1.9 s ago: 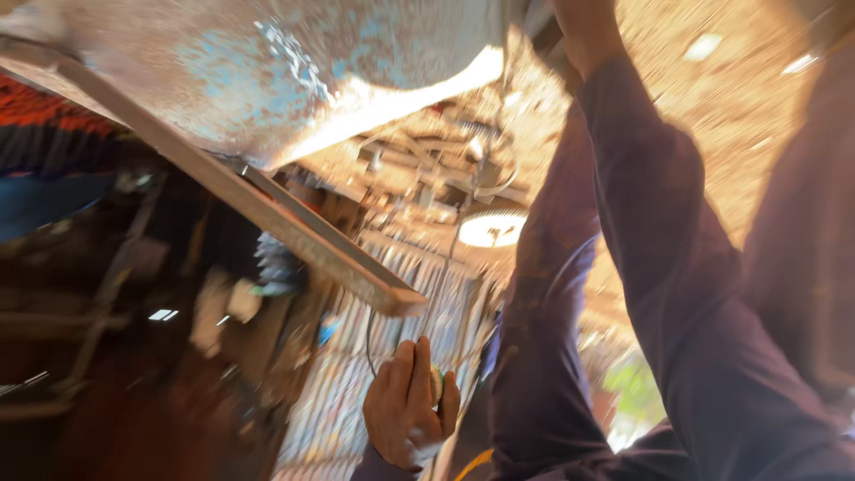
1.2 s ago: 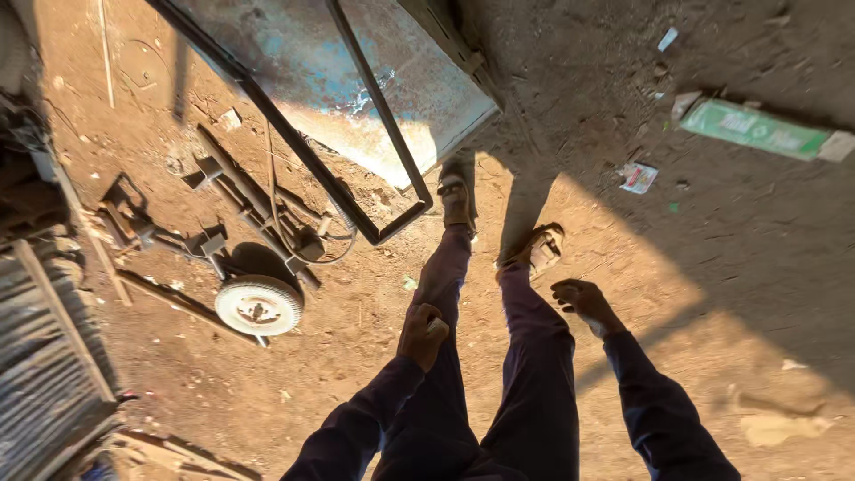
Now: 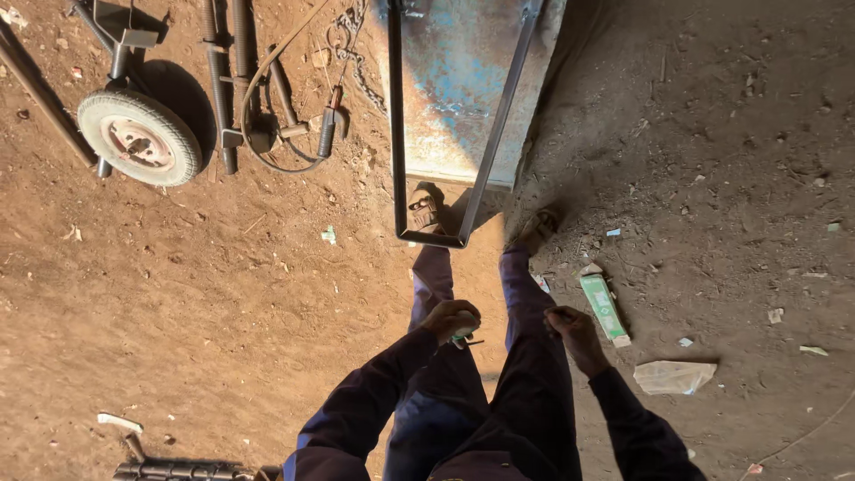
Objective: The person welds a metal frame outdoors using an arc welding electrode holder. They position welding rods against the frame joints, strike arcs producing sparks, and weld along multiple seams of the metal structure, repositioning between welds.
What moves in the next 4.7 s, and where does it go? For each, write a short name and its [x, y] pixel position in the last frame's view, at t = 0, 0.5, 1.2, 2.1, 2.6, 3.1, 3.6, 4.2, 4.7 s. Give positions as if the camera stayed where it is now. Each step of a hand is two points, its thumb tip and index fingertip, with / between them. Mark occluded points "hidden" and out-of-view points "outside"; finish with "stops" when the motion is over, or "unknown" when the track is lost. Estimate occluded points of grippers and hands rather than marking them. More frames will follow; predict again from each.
red and black electrode holder with welding rod: [330, 123] [330, 123] [330, 123] [330, 123] [326, 132] [298, 98] [309, 63] outside outside
green tape measure: [461, 334] [326, 415] hidden hidden hidden hidden hidden hidden hidden
left hand: [473, 317]/[477, 316] [323, 432]/[343, 418] unknown
right hand: [549, 314]/[543, 314] [500, 303]/[497, 307] [361, 291]/[366, 295] [328, 161]/[340, 162] [334, 157]/[348, 157] [276, 125]/[293, 127] [256, 71]/[290, 71] outside outside

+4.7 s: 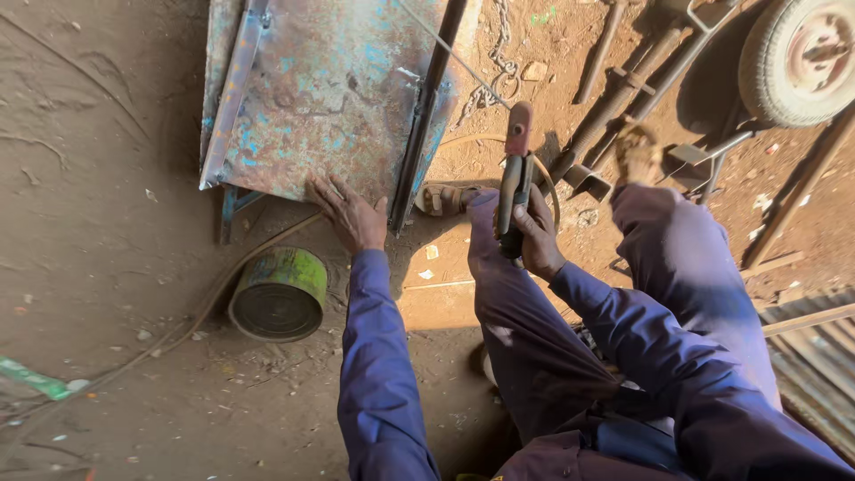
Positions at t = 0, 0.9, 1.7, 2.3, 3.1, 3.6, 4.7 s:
red and black electrode holder with welding rod: [514, 176] [475, 235] [435, 249] [548, 238] [595, 254] [579, 234] [456, 246]
short welding rod stub: hidden hidden hidden hidden [476, 186] hidden [389, 91]
left hand: [384, 199]/[325, 173] [351, 218]/[289, 169] [292, 213]/[218, 152] [444, 226]/[442, 224] [471, 203]/[479, 193] [479, 208]/[478, 203] [386, 95]/[387, 92]
right hand: [515, 210]/[508, 192] [472, 275]/[487, 230] [435, 287]/[464, 243] [536, 249]/[540, 244] [583, 247]/[581, 244] [565, 243]/[566, 238] [453, 278]/[479, 237]

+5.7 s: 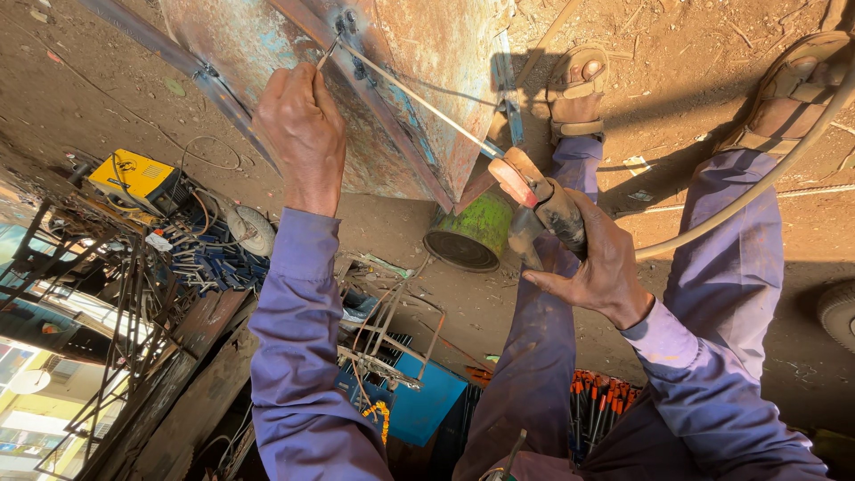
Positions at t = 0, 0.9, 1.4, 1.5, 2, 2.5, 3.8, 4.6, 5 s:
red and black electrode holder with welding rod: [541, 200] [541, 196] [544, 196] [545, 192] [548, 195] [557, 199] [556, 194] [553, 204] [560, 208]
right hand: [523, 275]/[560, 190] [524, 273]/[558, 189] [528, 272]/[563, 186] [527, 271]/[563, 184] [531, 272]/[568, 185] [534, 271]/[576, 184] [539, 272]/[583, 183] [543, 283]/[597, 193] [547, 281]/[600, 198]

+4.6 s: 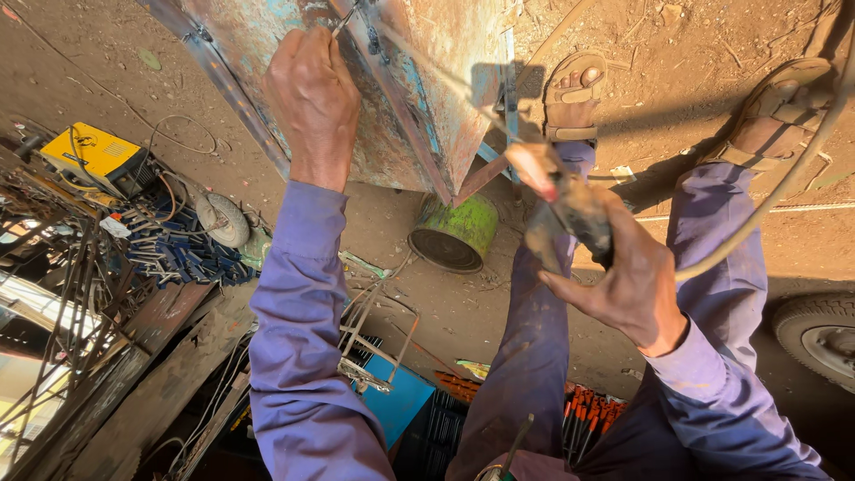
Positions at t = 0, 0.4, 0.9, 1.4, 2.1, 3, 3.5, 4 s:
red and black electrode holder with welding rod: [558, 198] [564, 202] outside outside outside hidden hidden hidden
short welding rod stub: [343, 21] [343, 19] [349, 11] [362, 24] hidden hidden hidden [357, 11]
left hand: [330, 36]/[329, 53] [331, 31]/[329, 55] [340, 33]/[331, 24] [372, 27]/outside outside outside outside [356, 50]/[341, 39]
right hand: [542, 276]/[603, 189] [546, 275]/[605, 194] [802, 296]/outside outside outside unknown

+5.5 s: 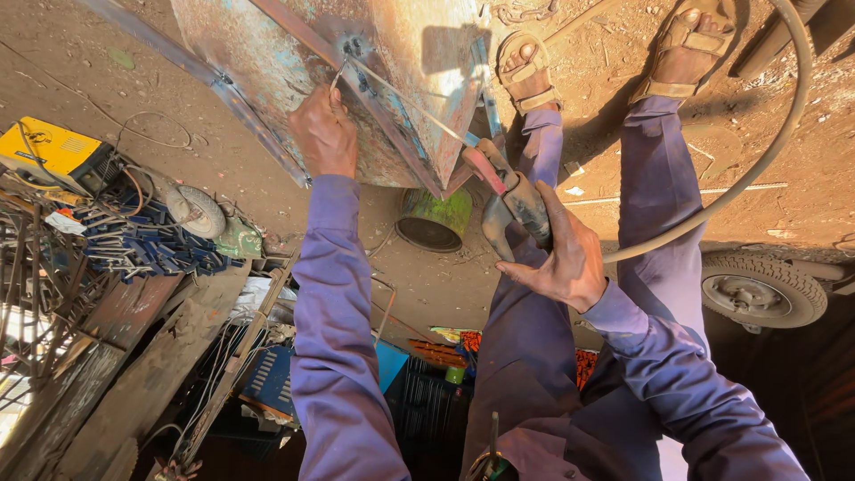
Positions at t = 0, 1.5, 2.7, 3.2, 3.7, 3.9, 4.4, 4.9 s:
red and black electrode holder with welding rod: [509, 192] [502, 205] [501, 205] [533, 173] [505, 205] [518, 195] [512, 197] [509, 197]
right hand: [501, 267]/[541, 180] [501, 270]/[534, 189] [499, 269]/[532, 189] [523, 255]/[547, 171] [509, 258]/[539, 186] stops

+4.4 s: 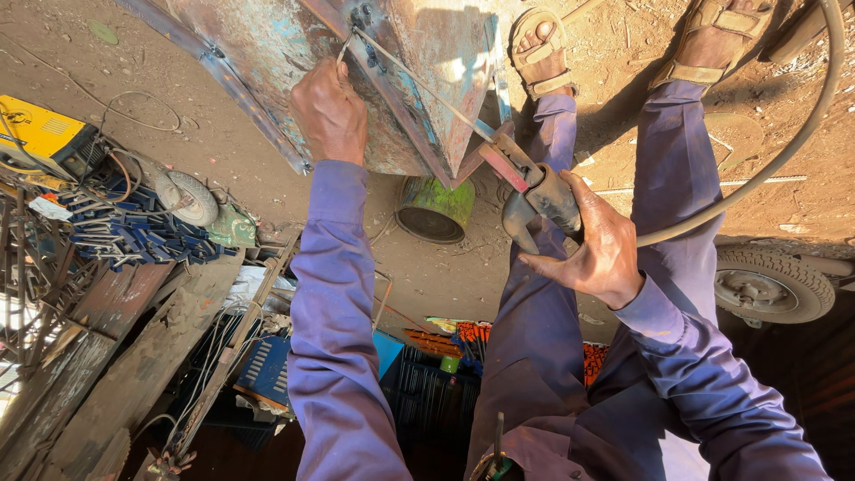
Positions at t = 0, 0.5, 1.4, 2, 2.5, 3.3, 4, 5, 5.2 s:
red and black electrode holder with welding rod: [533, 186] [530, 185] [529, 184] [527, 183] [566, 142] [565, 174] [545, 165] stops
left hand: [340, 64]/[341, 83] [340, 64]/[341, 83] [340, 64]/[340, 80] [339, 65]/[340, 81] [339, 65]/[339, 80] [332, 64]/[330, 78] [331, 51]/[338, 72] [341, 50]/[340, 61] [343, 49]/[342, 63]
right hand: [525, 257]/[563, 169] [522, 255]/[561, 168] [523, 255]/[562, 167] [521, 253]/[559, 165] [563, 226]/[568, 165] [531, 246]/[593, 154] [526, 230]/[572, 145] stops

